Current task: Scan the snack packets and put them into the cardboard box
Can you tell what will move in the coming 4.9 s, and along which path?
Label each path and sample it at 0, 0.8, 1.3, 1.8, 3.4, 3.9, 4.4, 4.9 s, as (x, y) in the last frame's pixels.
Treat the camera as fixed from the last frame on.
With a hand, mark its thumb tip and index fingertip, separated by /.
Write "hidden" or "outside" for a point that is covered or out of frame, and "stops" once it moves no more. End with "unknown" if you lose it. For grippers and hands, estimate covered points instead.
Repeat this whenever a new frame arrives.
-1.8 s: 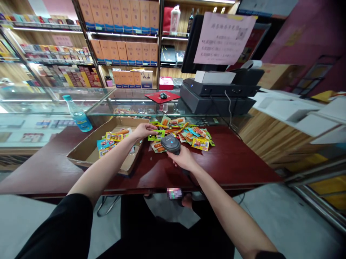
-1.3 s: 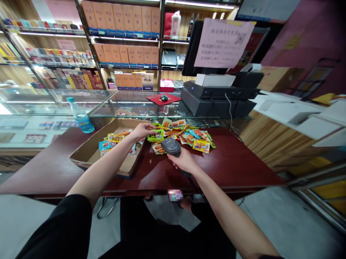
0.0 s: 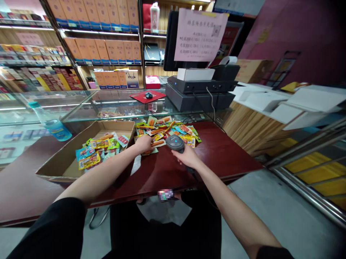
gray handheld barcode scanner: (176, 145) (177, 143) (178, 143) (157, 143) (177, 147) (175, 148) (174, 149) (172, 150)
long yellow sausage snack packet: (156, 140) (155, 141) (155, 140) (113, 128) (84, 158) stops
narrow green snack packet: hidden hidden hidden hidden (150, 150) (156, 143) stops
left hand: (154, 151)/(154, 146) (157, 143)/(155, 142) (156, 143)/(154, 141) (112, 130)/(113, 128) (146, 159)/(150, 151) (156, 144)/(154, 139) stops
right hand: (173, 151)/(175, 153) (173, 151)/(176, 152) (174, 150)/(177, 152) (154, 150)/(158, 151) (174, 153)/(176, 153) (172, 156)/(174, 154) (172, 157)/(173, 156) (170, 158)/(172, 156)

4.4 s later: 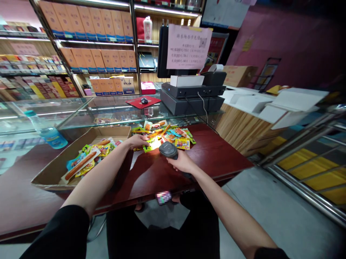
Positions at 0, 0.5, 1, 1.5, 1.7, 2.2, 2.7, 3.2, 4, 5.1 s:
gray handheld barcode scanner: (169, 151) (167, 152) (165, 149) (148, 149) (155, 146) (168, 143) (170, 140) (169, 136) (159, 135) (189, 136)
narrow green snack packet: (152, 145) (151, 145) (143, 134) (107, 174) stops
long yellow snack packet: hidden hidden (130, 149) (130, 149) (130, 149) (150, 142) (148, 129) (145, 129) (128, 126) (104, 151)
left hand: (151, 148)/(151, 143) (151, 147)/(151, 143) (145, 139)/(143, 136) (86, 140)/(84, 137) (112, 139)/(109, 137) (144, 147)/(144, 144) (147, 133)/(144, 132) (143, 131)/(142, 130) (121, 128)/(120, 127) (171, 136)/(169, 136)
right hand: (168, 159)/(169, 158) (166, 160)/(167, 158) (163, 158)/(165, 156) (147, 158)/(150, 156) (154, 155)/(157, 153) (168, 151)/(170, 150) (168, 147)/(171, 148) (166, 142)/(167, 144) (156, 142)/(159, 144) (185, 143)/(188, 145)

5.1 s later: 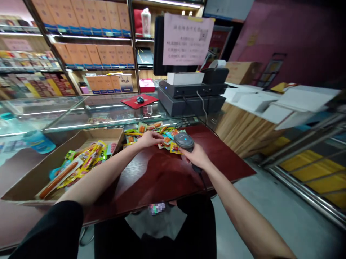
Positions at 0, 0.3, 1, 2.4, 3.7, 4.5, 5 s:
gray handheld barcode scanner: (184, 142) (198, 145) (166, 146) (139, 152) (155, 146) (143, 135) (145, 134)
yellow rectangular snack packet: (175, 148) (180, 148) (145, 144) (79, 150) hidden hidden hidden
small yellow snack packet: (130, 145) (130, 145) (130, 145) (130, 145) (135, 147) (126, 134) (126, 135)
left hand: (165, 141)/(163, 140) (177, 149)/(176, 142) (148, 144)/(144, 139) (86, 149)/(83, 146) (135, 149)/(137, 144) (125, 133)/(118, 132) (124, 134)/(117, 133)
right hand: (180, 149)/(183, 151) (193, 152)/(196, 155) (164, 156)/(166, 155) (136, 162)/(140, 160) (152, 154)/(153, 152) (143, 143)/(142, 140) (144, 142)/(144, 141)

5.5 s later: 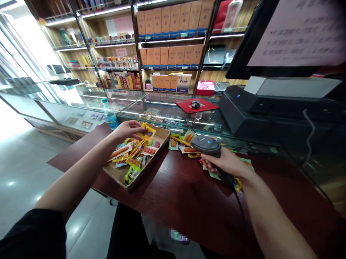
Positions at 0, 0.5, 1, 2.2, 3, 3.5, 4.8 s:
gray handheld barcode scanner: (207, 147) (214, 144) (218, 145) hidden (197, 151) (209, 146) (220, 146)
lime green snack packet: (179, 137) (179, 137) (190, 137) (176, 144) (150, 126) hidden hidden
left hand: (146, 128)/(142, 127) (174, 132)/(170, 132) (198, 141)/(190, 134) (177, 144)/(174, 141) (153, 128)/(149, 125) (161, 133)/(158, 130) (188, 141)/(187, 141)
right hand: (200, 155)/(204, 160) (208, 153)/(210, 156) (214, 154)/(214, 155) unknown

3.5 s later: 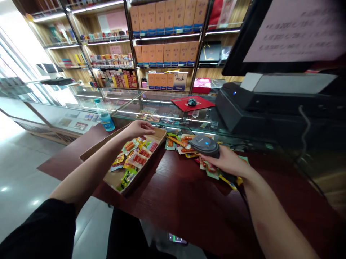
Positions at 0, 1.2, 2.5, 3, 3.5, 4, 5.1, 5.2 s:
gray handheld barcode scanner: (205, 146) (217, 145) (196, 153) (206, 148) (226, 142) (227, 142) (201, 152) (201, 152)
long yellow and red snack packet: (177, 141) (175, 140) hidden (119, 145) (119, 145) (119, 145) hidden hidden
slim yellow snack stick packet: hidden hidden hidden hidden hidden (185, 146) (161, 142) (161, 141)
left hand: (156, 133)/(154, 130) (184, 141)/(184, 140) unknown
right hand: (201, 156)/(202, 154) (211, 156)/(211, 153) (193, 165)/(194, 162) (201, 160)/(203, 160) (220, 154)/(221, 154) (221, 154)/(220, 153) (196, 163)/(195, 160) (196, 164)/(195, 159)

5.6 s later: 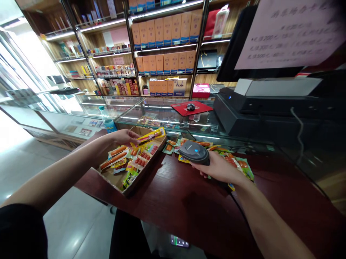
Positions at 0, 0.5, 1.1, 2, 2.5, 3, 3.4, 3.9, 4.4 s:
gray handheld barcode scanner: (195, 153) (204, 150) (236, 144) (219, 146) (188, 155) (182, 161) (194, 152) (207, 151) (211, 150)
slim yellow snack stick packet: (149, 137) (133, 142) (138, 140) stops
yellow printed snack packet: hidden hidden (188, 143) (179, 146) (156, 144) (147, 145) (145, 145) (143, 144) (141, 144)
left hand: (141, 144)/(142, 141) (138, 138)/(137, 137) (188, 143)/(188, 141) (184, 148)/(178, 147) (149, 150)/(148, 145) (141, 153)/(138, 147) (135, 143)/(133, 140) (167, 147)/(169, 143) (173, 145)/(173, 145)
right hand: (191, 165)/(192, 162) (199, 160)/(203, 162) (228, 155)/(235, 160) (215, 156)/(213, 154) (185, 167)/(184, 164) (180, 173)/(177, 162) (188, 164)/(189, 162) (204, 163)/(204, 162) (208, 162)/(208, 161)

